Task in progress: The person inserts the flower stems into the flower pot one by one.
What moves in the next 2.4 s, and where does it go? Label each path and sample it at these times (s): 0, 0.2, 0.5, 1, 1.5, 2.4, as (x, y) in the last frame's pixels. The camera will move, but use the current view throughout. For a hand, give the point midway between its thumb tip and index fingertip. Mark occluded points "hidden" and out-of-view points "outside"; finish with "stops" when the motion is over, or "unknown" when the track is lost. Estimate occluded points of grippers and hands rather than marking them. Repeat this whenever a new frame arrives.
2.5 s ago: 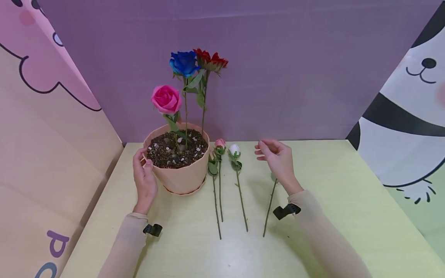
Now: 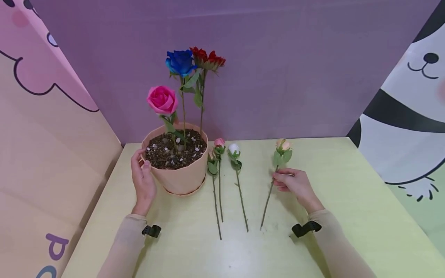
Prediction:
peach rose: (273, 180) (273, 172) (271, 162) (271, 135) (262, 102) (211, 93)
right hand: (280, 172) (280, 165) (279, 155) (275, 134) (262, 110) (217, 105)

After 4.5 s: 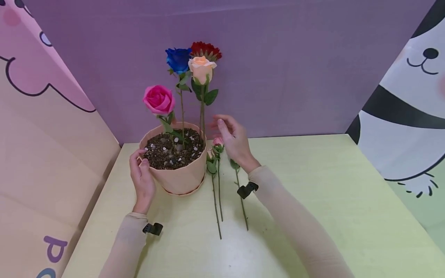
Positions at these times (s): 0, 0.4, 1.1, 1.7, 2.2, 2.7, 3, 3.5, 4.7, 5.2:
white rose: (238, 184) (238, 184) (238, 184) (238, 184) (239, 186) (241, 187) (241, 180) (239, 169) (239, 143) (237, 111)
right hand: (225, 120) (234, 126) (247, 153) (245, 169) (244, 172) (246, 171) (246, 164) (246, 156) (251, 132) (248, 111)

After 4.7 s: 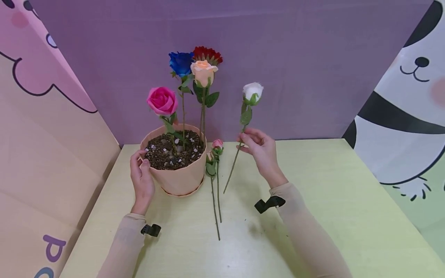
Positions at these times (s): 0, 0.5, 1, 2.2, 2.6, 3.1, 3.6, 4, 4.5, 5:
white rose: (241, 141) (241, 110) (222, 77) (178, 109) (179, 109) (182, 108) (186, 108) stops
right hand: (250, 134) (247, 113) (226, 93) (188, 121) (192, 123) (193, 126) (197, 126) (197, 124) (197, 126) (206, 127)

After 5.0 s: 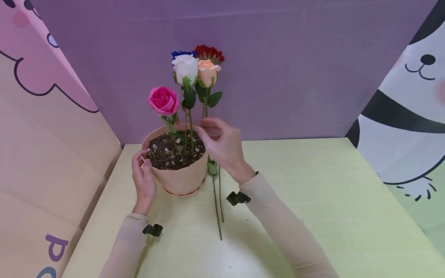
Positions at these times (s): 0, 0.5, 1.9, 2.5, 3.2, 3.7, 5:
light pink rose: (220, 179) (220, 179) (220, 179) (222, 174) (227, 156) (232, 140) (208, 117)
right hand: (208, 127) (229, 131) (228, 167) (230, 163) (236, 148) (241, 136) (216, 121)

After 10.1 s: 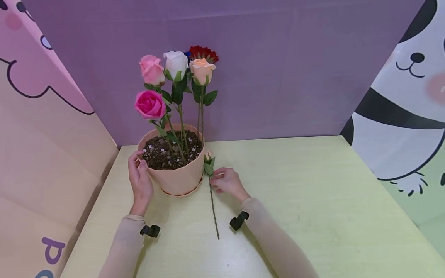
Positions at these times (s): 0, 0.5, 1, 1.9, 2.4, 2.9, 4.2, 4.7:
peach rose: (211, 193) (210, 193) (209, 194) (216, 178) (231, 148) (230, 115) (170, 120) (172, 123)
right hand: (220, 177) (219, 176) (215, 180) (225, 164) (241, 140) (236, 118) (181, 135) (184, 136)

